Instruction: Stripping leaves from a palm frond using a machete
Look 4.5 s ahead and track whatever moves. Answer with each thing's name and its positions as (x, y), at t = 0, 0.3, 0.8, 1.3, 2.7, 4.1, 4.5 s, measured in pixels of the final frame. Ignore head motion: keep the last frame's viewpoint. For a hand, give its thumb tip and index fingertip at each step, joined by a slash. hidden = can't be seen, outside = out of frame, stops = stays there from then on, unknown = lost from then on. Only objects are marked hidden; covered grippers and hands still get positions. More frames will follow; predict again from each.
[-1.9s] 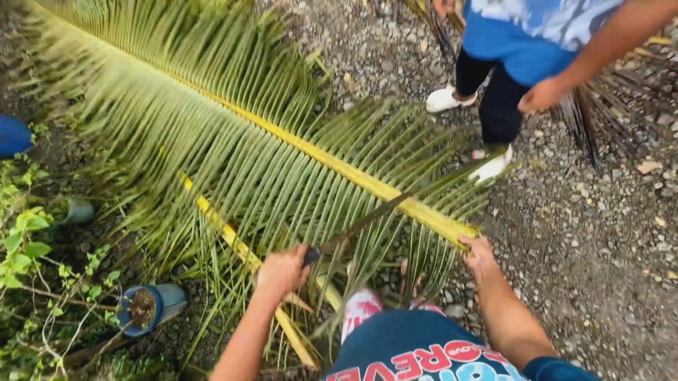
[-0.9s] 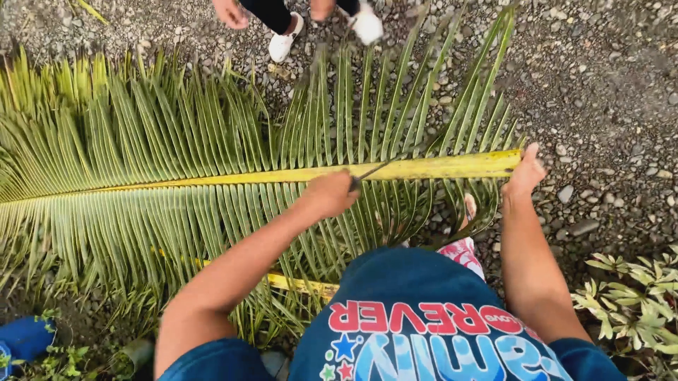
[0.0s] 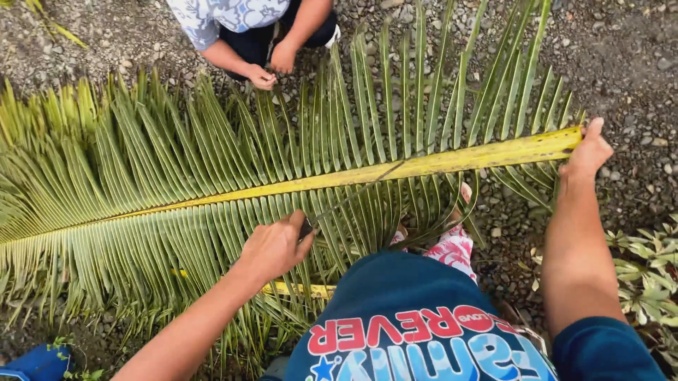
large green palm frond: (291, 186) (297, 189) (294, 191) (296, 194) (288, 195) stops
black-handled machete: (337, 205) (346, 211) (385, 179) (444, 151) (387, 189) (397, 185) (396, 193)
left hand: (310, 234)/(300, 231) (320, 247)/(316, 254) (381, 200)/(372, 206) (415, 179)/(432, 174) (359, 206)/(364, 201) (391, 196)/(383, 190) (385, 209)/(379, 206)
right hand: (600, 117)/(583, 136) (600, 123)/(587, 139) (592, 126)/(576, 145) (594, 128)/(575, 143) (579, 141)/(574, 157) (569, 151)/(566, 165) (565, 150)/(554, 166)

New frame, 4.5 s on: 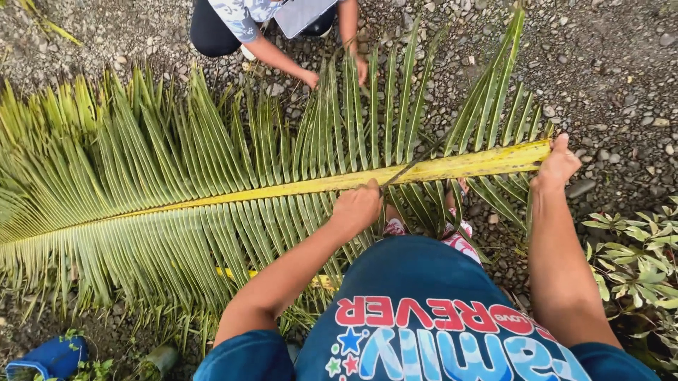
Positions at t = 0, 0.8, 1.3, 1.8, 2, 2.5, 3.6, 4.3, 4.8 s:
large green palm frond: (283, 189) (281, 191) (281, 192) (281, 194) (282, 191) (278, 194) (280, 193) (306, 187) (305, 191)
black-handled machete: (389, 181) (383, 180) (378, 178) (380, 174) (373, 178) (373, 180) (377, 183) (410, 164) (397, 176)
left hand: (379, 198)/(372, 195) (355, 195)/(364, 188) (352, 193)/(356, 189) (354, 187)/(366, 185) (341, 193)/(354, 180) (343, 195)/(352, 190) (371, 198)/(361, 192) (393, 189)/(382, 179) (384, 193)/(378, 185)
right hand: (562, 132)/(551, 149) (562, 136)/(548, 151) (559, 133)/(547, 149) (559, 138)/(549, 158) (560, 135)/(547, 150) (553, 143)/(539, 152) (558, 136)/(553, 157) (662, 110)/(642, 130) (665, 117)/(646, 139)

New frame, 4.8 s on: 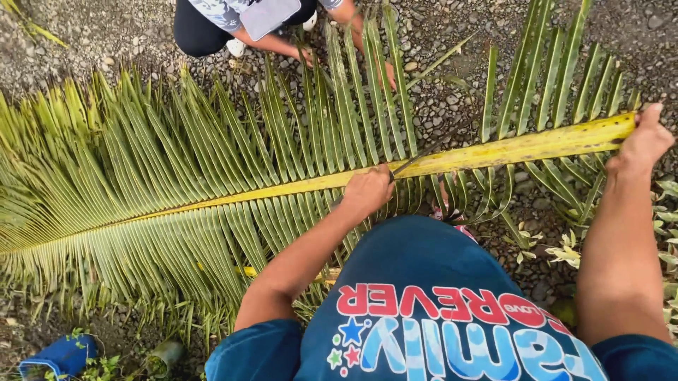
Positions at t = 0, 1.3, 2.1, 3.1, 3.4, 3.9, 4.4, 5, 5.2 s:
black-handled machete: (403, 167) (393, 166) (385, 170) (401, 159) (387, 168) (383, 165) (371, 172) (371, 170) (376, 170)
left hand: (390, 184)/(384, 177) (377, 181)/(376, 178) (359, 184)/(367, 174) (383, 177)/(378, 176) (358, 183)/(365, 177) (357, 181)/(363, 183) (345, 191)/(348, 189) (344, 191)/(347, 185) (349, 189)/(356, 175)
right hand: (659, 100)/(641, 122) (631, 110)/(616, 127) (632, 108)/(618, 125) (625, 109)/(615, 129) (623, 107)/(610, 127) (620, 107)/(609, 128) stops

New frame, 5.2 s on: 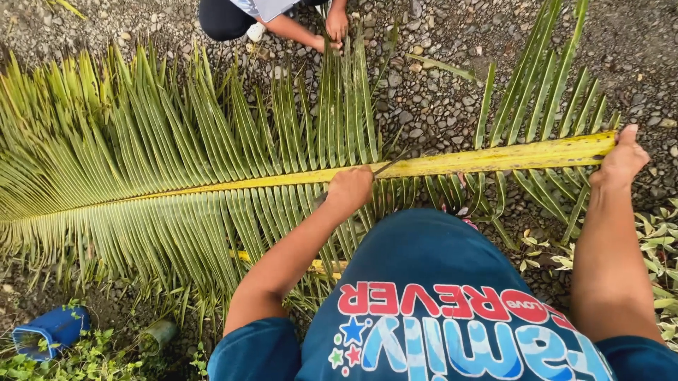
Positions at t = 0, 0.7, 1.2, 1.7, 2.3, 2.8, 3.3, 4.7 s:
black-handled machete: (382, 168) (374, 166) (363, 170) (360, 169) (416, 147) (417, 145) (428, 125) (424, 147)
left hand: (353, 184)/(362, 171) (346, 184)/(352, 178) (338, 185)/(340, 182) (330, 190)/(338, 186) (401, 166)/(390, 170) (404, 161)/(388, 156) (419, 146)/(402, 143) (407, 170)/(397, 159)
right hand: (634, 123)/(624, 145) (630, 125)/(623, 146) (627, 127)/(621, 143) (625, 123)/(616, 149) (632, 141)/(619, 157) (630, 144)/(616, 155) (668, 139)/outside (491, 152)/(499, 150)

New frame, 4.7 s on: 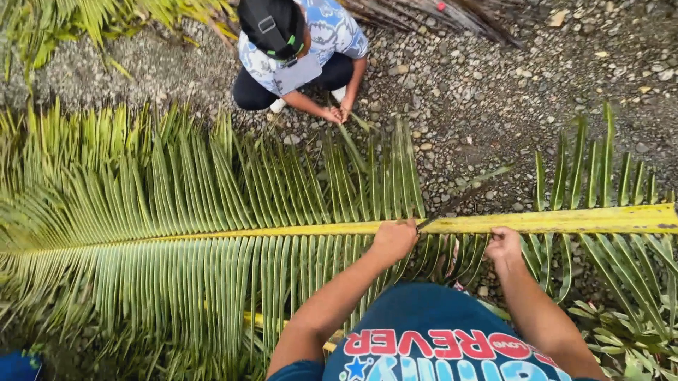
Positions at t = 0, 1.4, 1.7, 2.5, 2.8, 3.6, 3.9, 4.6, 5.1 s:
black-handled machete: (432, 217) (420, 227) (416, 223) (410, 225) (415, 222) (422, 213) (421, 214) (407, 223) (423, 217)
left hand: (416, 237)/(407, 226) (392, 245)/(391, 243) (396, 240)/(390, 236) (386, 235)/(383, 233) (394, 236)/(389, 232) (394, 228)/(391, 225) (387, 234)/(384, 230) (381, 234)/(379, 234) (390, 236)/(388, 232)

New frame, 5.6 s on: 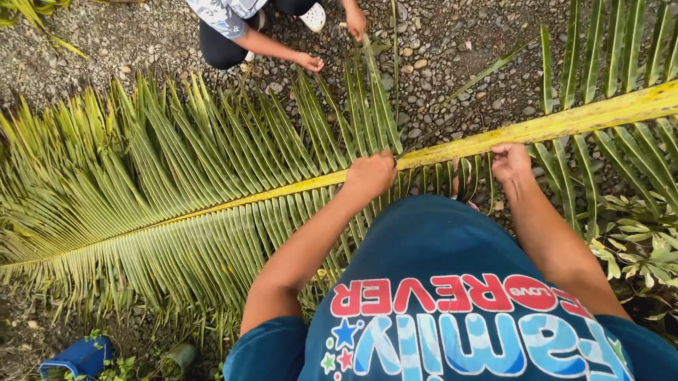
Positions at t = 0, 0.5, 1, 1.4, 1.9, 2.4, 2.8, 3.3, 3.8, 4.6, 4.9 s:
black-handled machete: (409, 149) (414, 143) (394, 161) (408, 155) (416, 145) (389, 159) (389, 160) (385, 164) (396, 157) (382, 161) (390, 159)
left hand: (395, 176)/(384, 168) (396, 173)/(386, 165) (376, 182)/(370, 180) (383, 175)/(381, 172) (393, 170)/(389, 164) (376, 182)/(368, 178) (376, 181)/(367, 178) (365, 181)/(360, 181) (377, 184)/(368, 178) (368, 182)/(360, 180) (380, 181)/(372, 177)

